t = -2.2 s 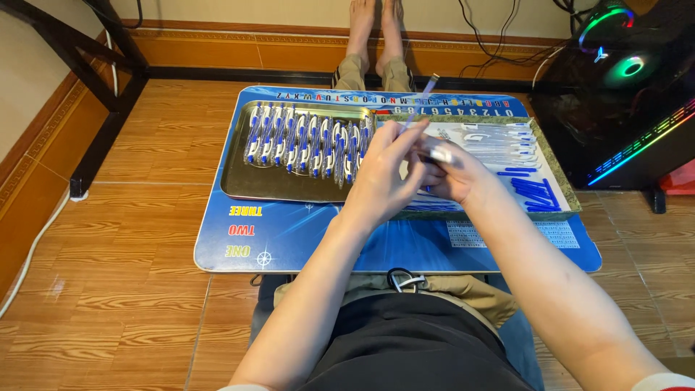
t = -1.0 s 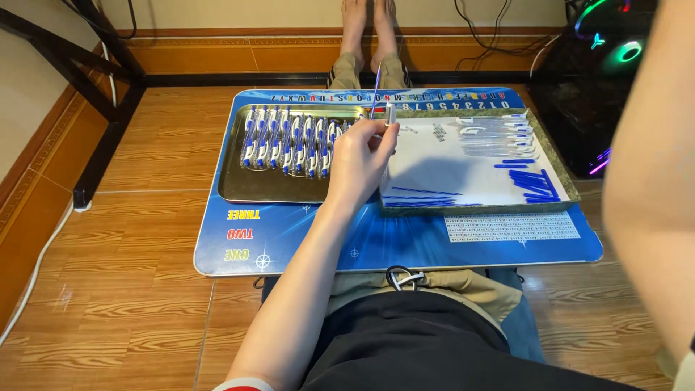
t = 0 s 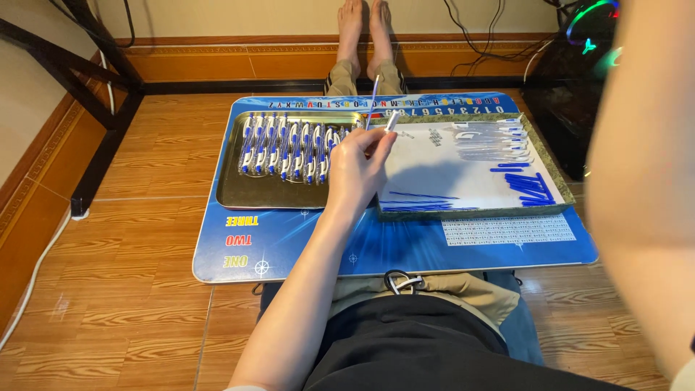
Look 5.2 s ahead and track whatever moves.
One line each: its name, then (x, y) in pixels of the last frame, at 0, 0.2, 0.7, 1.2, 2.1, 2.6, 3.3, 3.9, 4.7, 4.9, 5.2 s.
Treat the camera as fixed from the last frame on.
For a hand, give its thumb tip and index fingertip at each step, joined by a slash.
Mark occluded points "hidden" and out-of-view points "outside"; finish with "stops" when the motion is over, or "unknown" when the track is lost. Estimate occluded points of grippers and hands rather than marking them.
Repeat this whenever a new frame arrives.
clear pen barrel with white clip: (388, 130) (388, 131) (385, 133) (385, 135) (389, 139) (389, 138) (393, 143) (394, 151) (385, 138) stops
thin blue ink refill: (371, 104) (370, 109) (368, 110) (368, 112) (376, 120) (377, 116) (381, 120) (391, 134) (424, 75) stops
left hand: (393, 134)/(390, 136) (391, 141)/(390, 139) (389, 140)/(387, 141) (388, 142)/(386, 142) (391, 148)/(389, 148) (392, 147)/(388, 148) (396, 150)/(394, 149) (397, 159)/(399, 153) (395, 139)/(396, 125) stops
right hand: (509, 1)/outside (427, 89)/(419, 99) (398, 141)/(400, 140) (409, 131)/(410, 136) (403, 121)/(399, 123) (403, 117)/(402, 126) (399, 120)/(396, 142) (413, 126)/(407, 121) (404, 111)/(406, 111) stops

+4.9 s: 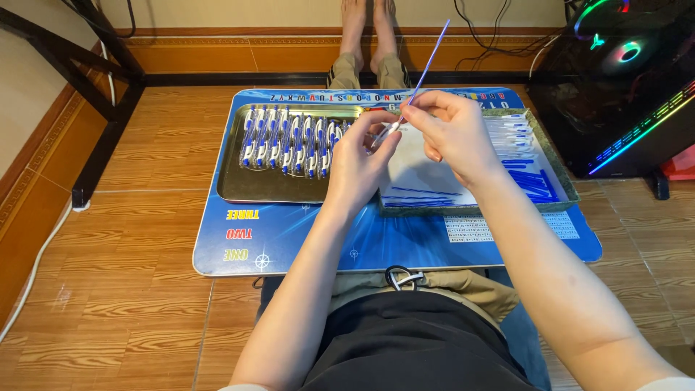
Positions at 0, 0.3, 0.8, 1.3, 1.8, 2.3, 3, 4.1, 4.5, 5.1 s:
clear pen barrel with white clip: (386, 134) (385, 133) (384, 135) (381, 139) (383, 141) (389, 151) (388, 148) (388, 146) (352, 135) (306, 122)
thin blue ink refill: (427, 70) (432, 69) (423, 84) (406, 112) hidden hidden hidden hidden hidden hidden
blue pen plunger: hidden hidden hidden hidden (442, 144) (423, 115) (413, 116) (395, 130) (358, 118) (309, 102)
left hand: (400, 135)/(398, 118) (401, 136)/(397, 119) (400, 135)/(396, 120) (399, 137)/(391, 115) (401, 140)/(398, 123) (407, 133)/(408, 130) (408, 135)/(405, 129) (396, 135)/(402, 138) (389, 136)/(390, 122) (313, 111)/(317, 117)
right hand: (406, 108)/(407, 108) (406, 103)/(409, 110) (405, 114)/(406, 118) (398, 123)/(398, 121) (441, 131)/(421, 98) (422, 96)/(409, 89) (417, 107)/(420, 90) (452, 124)/(446, 112) (448, 126)/(440, 116) (443, 130)/(435, 124)

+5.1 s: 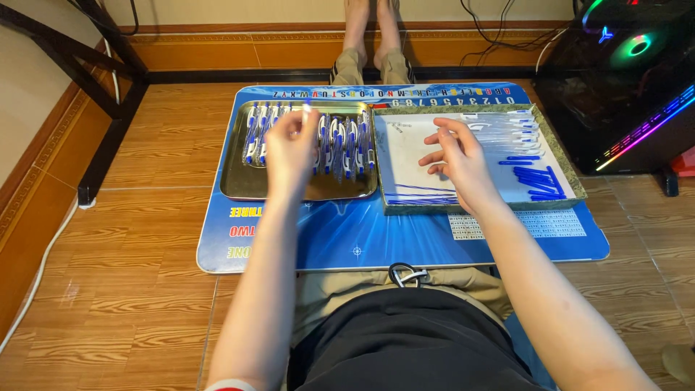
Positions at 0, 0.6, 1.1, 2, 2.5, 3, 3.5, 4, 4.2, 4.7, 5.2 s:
clear pen barrel with white clip: (304, 122) (210, 121) (217, 132) (231, 153) stops
blue pen plunger: (307, 102) (206, 121) (213, 138) (226, 172) stops
clear pen barrel with white clip: hidden hidden hidden hidden hidden hidden hidden hidden (485, 144) (398, 124) (350, 161)
left hand: (311, 110)/(316, 117) (227, 115)/(219, 115) (233, 139)/(231, 136) (369, 143)/(365, 131) (370, 139)/(357, 122) (369, 139)/(351, 120) (368, 148)/(359, 136) (366, 149)/(362, 142) (366, 149)/(362, 142) (382, 125)/(380, 116) (342, 111)/(365, 128)
right hand: (443, 129)/(434, 122) (442, 129)/(430, 125) (440, 130)/(422, 134) outside unknown

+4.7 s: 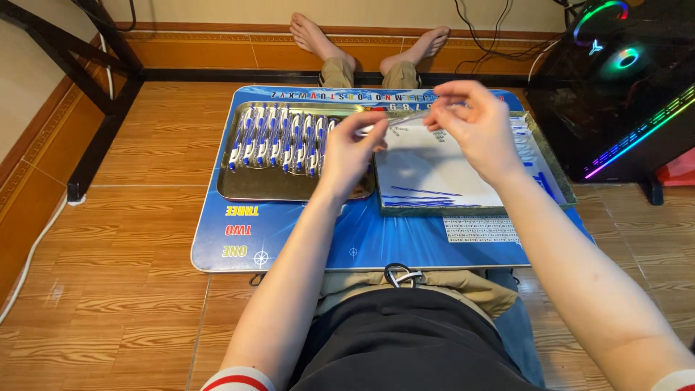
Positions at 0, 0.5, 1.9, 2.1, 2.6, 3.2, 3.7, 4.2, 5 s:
clear pen barrel with white clip: (402, 123) (352, 158) (381, 152) (381, 150) (379, 151) (362, 162) (361, 166) (355, 171) (390, 167)
thin blue ink refill: hidden hidden hidden hidden hidden hidden hidden (441, 180) (437, 116)
left hand: (385, 123)/(383, 115) (347, 108)/(369, 126) (393, 128)/(400, 138) (390, 125)/(398, 137) (388, 124)/(396, 137) (382, 120)/(387, 124) (379, 123)/(387, 125) (375, 124)/(378, 124) (407, 152)/(412, 158)
right hand: (434, 112)/(436, 87) (390, 150)/(388, 139) (408, 120)/(400, 112) (404, 123)/(397, 117) (398, 126)/(392, 120) (408, 191)/(409, 180) (408, 206)/(413, 202) (424, 175)/(417, 167) (452, 96)/(467, 80)

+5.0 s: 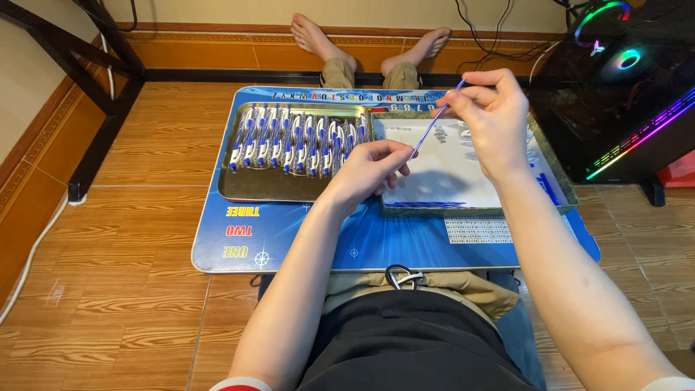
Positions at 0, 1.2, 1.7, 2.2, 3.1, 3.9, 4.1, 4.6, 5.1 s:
clear pen barrel with white clip: (391, 168) (365, 164) (357, 165) (361, 151) (382, 160) (390, 147) (390, 148) (389, 147) (306, 122)
blue pen plunger: hidden hidden hidden (521, 186) (439, 116) (430, 120) (429, 118) (364, 105) (313, 94)
left hand: (408, 153)/(413, 159) (386, 114)/(390, 122) (374, 115)/(383, 125) (364, 110)/(382, 114) (402, 127)/(402, 128) (417, 131)/(419, 128) (415, 131)/(419, 130) (413, 136)/(411, 134) (317, 115)/(313, 113)
right hand: (454, 97)/(468, 81) (462, 212)/(464, 211) (502, 193)/(501, 181) (521, 194)/(521, 182) (451, 107)/(450, 96) (437, 109)/(439, 105) (432, 109)/(440, 102) (432, 134)/(415, 132) (435, 148)/(425, 136)

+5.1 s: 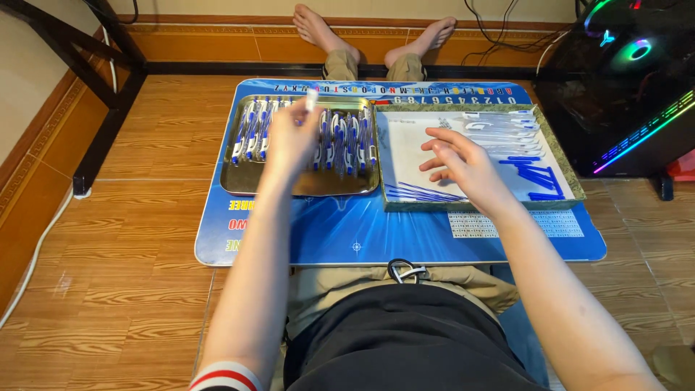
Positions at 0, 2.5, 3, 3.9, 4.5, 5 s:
clear pen barrel with white clip: (307, 117) (232, 142) stops
left hand: (319, 110)/(315, 109) (389, 151)/(378, 129) (383, 150)/(383, 135) stops

